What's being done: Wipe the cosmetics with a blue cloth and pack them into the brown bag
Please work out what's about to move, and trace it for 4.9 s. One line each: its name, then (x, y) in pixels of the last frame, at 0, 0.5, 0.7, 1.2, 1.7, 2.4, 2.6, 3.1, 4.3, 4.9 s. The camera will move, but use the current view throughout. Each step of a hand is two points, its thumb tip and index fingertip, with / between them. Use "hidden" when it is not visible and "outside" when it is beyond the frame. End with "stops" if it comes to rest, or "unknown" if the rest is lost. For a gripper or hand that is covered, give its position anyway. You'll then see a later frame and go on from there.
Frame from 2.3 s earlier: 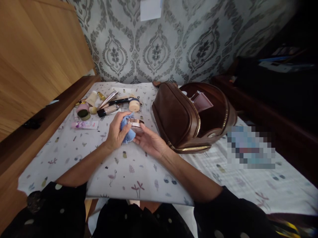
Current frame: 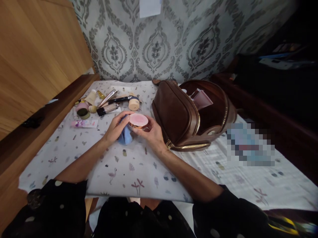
left hand: (130, 116)/(134, 114) (138, 131)/(137, 117) (138, 132)/(138, 118) (134, 124)/(136, 120) (131, 117)/(135, 127) (130, 119)/(136, 125) (131, 120)/(135, 126) (131, 120)/(138, 121) (128, 122)/(138, 120) (137, 135)/(136, 116)
right hand: (131, 128)/(140, 116) (131, 133)/(141, 118) (131, 134)/(139, 118) (130, 133)/(137, 117) (134, 134)/(132, 118) (129, 133)/(137, 114) (129, 131)/(138, 114) (132, 128)/(138, 114) (131, 132)/(135, 111) (140, 117)/(135, 121)

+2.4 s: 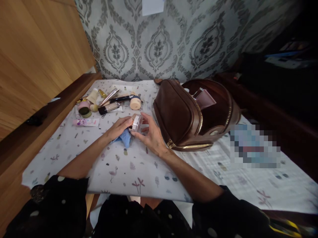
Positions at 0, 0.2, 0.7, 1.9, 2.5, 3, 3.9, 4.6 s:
clear round jar with pink lid: (138, 123) (138, 122) (138, 121) (136, 121) (139, 124) (133, 131) stops
left hand: (132, 118)/(137, 125) (133, 119)/(137, 125) (133, 119)/(140, 120) (130, 121)/(140, 120) (138, 134)/(138, 115) (133, 118)/(136, 115) (136, 116)/(135, 117) (136, 116)/(138, 119)
right hand: (131, 132)/(139, 113) (131, 130)/(139, 113) (134, 127)/(140, 113) (132, 131)/(137, 110) (142, 116)/(137, 120) (126, 140)/(129, 118) stops

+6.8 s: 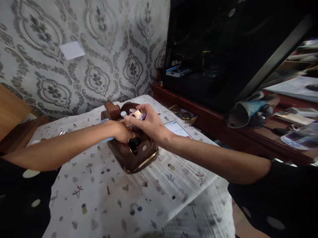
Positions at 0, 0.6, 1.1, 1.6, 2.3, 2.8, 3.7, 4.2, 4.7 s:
blue cloth: hidden hidden (93, 142) (92, 141) (93, 142) (93, 138) (93, 140) (93, 141) (97, 132)
clear round jar with pink lid: (137, 116) (137, 113) (133, 118) (132, 130) hidden hidden hidden (134, 139) (134, 139)
dark oval compact with amber rim: hidden hidden hidden hidden hidden (119, 118) (118, 119) (119, 123) (128, 125)
right hand: (124, 116)/(136, 110) (125, 114)/(134, 110) (126, 121)/(134, 120) (126, 134)/(134, 131) unknown

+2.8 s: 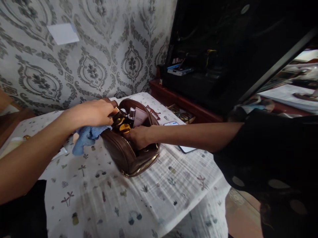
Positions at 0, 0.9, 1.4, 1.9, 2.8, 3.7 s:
blue cloth: (87, 138) (87, 140) (86, 142) (92, 131) (102, 114) (99, 118)
dark oval compact with amber rim: (117, 116) (117, 117) (118, 121) (128, 124) (145, 129) hidden
pale pink squeeze tube: (140, 117) hidden hidden (135, 115) hidden (136, 110)

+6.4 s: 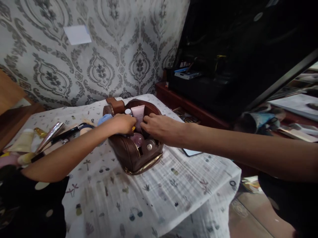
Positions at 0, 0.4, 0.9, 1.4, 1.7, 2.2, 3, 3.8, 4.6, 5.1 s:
blue cloth: hidden (104, 120) (108, 136) (106, 146) (123, 143) (123, 168) (110, 181) (83, 148) (76, 150) (77, 149)
black cosmetic tube with silver cap: (67, 134) (67, 134) (67, 134) (67, 134) (67, 134) (67, 134) (67, 134) (67, 134) (73, 135) (76, 135)
small beige jar with dark band: (85, 130) (85, 130) (85, 130) (85, 130) (85, 130) (85, 130) (85, 130) (86, 134) (91, 136) (91, 136)
right hand: (151, 130)/(146, 130) (155, 121)/(156, 123) (155, 120)/(153, 120) (151, 130)/(151, 131) (164, 148)/(163, 152) (174, 153)/(160, 154) (164, 194)/(142, 189) (92, 159)/(91, 152) (94, 159)/(93, 146) (92, 161)/(91, 148)

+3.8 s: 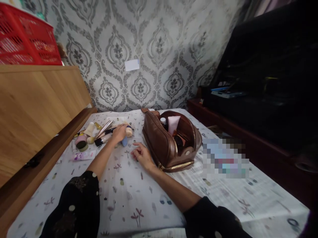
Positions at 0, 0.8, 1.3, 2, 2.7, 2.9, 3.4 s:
blue cloth: (124, 141) (120, 142) (121, 141) (120, 140) (120, 148) (120, 151) (112, 148)
black cosmetic tube with silver cap: (109, 131) (115, 132) (118, 132) (116, 133) (118, 139) (122, 151) (120, 148)
left hand: (124, 131)/(128, 125) (116, 132)/(119, 127) (118, 136)/(118, 134) (118, 135)/(115, 135) (121, 144)/(119, 141) (125, 154)/(124, 149) (115, 147)/(114, 144)

